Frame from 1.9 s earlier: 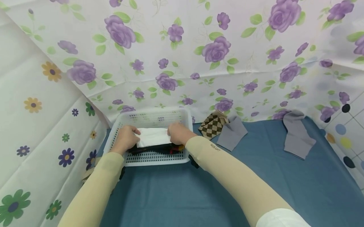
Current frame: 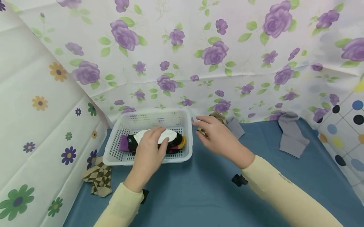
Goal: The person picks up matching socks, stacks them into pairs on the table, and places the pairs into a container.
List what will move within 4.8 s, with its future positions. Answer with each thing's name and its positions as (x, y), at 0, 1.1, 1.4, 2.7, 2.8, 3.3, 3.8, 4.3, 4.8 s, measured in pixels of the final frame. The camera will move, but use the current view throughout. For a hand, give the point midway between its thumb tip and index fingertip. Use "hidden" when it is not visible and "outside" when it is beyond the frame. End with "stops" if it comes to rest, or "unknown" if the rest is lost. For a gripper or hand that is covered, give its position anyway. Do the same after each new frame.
gray sock: (292, 134) (292, 134) (290, 127) (235, 156) (229, 159) (212, 164) (204, 160) (204, 160) (211, 156)
left hand: (166, 133) (195, 176) (194, 176) (203, 171) (207, 170) (212, 161) (202, 156) (200, 155) (191, 152)
right hand: (192, 129) (254, 144) (275, 136) (244, 152) (238, 155) (211, 159) (210, 162) (209, 159) (228, 152)

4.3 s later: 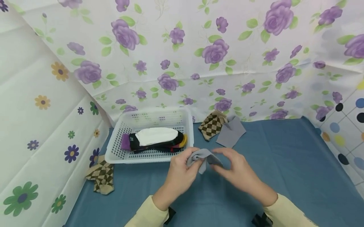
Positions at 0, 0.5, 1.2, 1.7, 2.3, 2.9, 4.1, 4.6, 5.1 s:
gray sock: (204, 158) (211, 154) (218, 160) (220, 169) (221, 173) (219, 179) (218, 180) (217, 184) (217, 184)
left hand: (200, 154) (191, 150) (187, 154) (190, 165) (191, 175) (190, 183) (191, 182) (191, 180) (187, 175)
right hand: (209, 157) (228, 151) (239, 155) (244, 165) (244, 175) (242, 187) (235, 181) (223, 146) (222, 142)

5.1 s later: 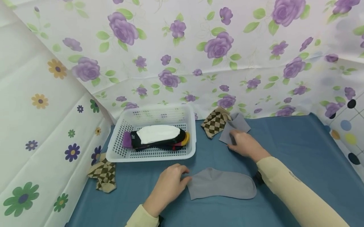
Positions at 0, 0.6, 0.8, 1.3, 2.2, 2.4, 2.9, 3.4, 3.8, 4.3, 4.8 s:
gray sock: (234, 127) (237, 130) (238, 130) (235, 134) (203, 154) (200, 152) (201, 163) (204, 164) (203, 162) (208, 159) (215, 165)
left hand: (189, 174) (188, 175) (189, 174) (193, 164) (204, 158) (200, 151) (197, 147) (199, 153) (190, 152) (181, 149) (182, 157)
right hand: (225, 140) (234, 142) (236, 137) (237, 127) (204, 156) (197, 163) (207, 151) (201, 160) (212, 164) (231, 154) (240, 156)

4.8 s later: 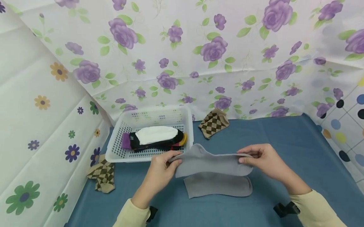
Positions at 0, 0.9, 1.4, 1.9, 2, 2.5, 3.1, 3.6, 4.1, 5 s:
gray sock: (211, 163) (219, 171) (219, 177) (218, 181) (218, 181) (218, 182) (218, 182) (218, 182) (218, 182) (214, 177)
left hand: (180, 156) (192, 172) (193, 178) (193, 182) (193, 183) (193, 183) (191, 183) (189, 175) (190, 177) (187, 173)
right hand: (236, 154) (241, 168) (238, 174) (238, 182) (238, 182) (239, 184) (238, 183) (239, 176) (235, 177) (237, 178)

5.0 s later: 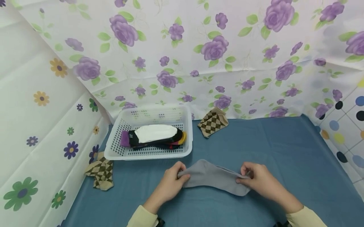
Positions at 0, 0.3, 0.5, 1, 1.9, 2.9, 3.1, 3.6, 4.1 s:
gray sock: (213, 176) (208, 168) (205, 168) (199, 161) (164, 122) (155, 129) (155, 129) (154, 132) (154, 133)
left hand: (186, 171) (178, 159) (173, 157) (173, 157) (143, 123) (136, 130) (137, 131) (137, 134) (135, 136)
right hand: (235, 177) (231, 171) (230, 167) (222, 165) (186, 125) (171, 130) (171, 130) (172, 135) (173, 136)

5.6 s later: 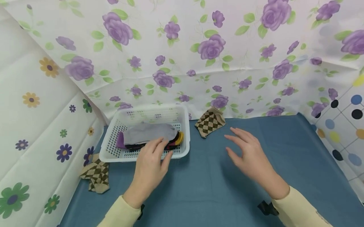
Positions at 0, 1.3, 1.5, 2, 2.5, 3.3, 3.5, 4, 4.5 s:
brown checkered sock: (96, 175) (96, 175) (101, 166) (105, 167) (121, 173) (185, 178) (196, 165) (222, 157) (218, 161)
left hand: (168, 145) (113, 167) (109, 162) (110, 166) (121, 172) (180, 175) (193, 164) (216, 164) (211, 144)
right hand: (222, 143) (235, 158) (235, 159) (235, 162) (233, 162) (225, 162) (219, 159) (218, 159) (216, 154)

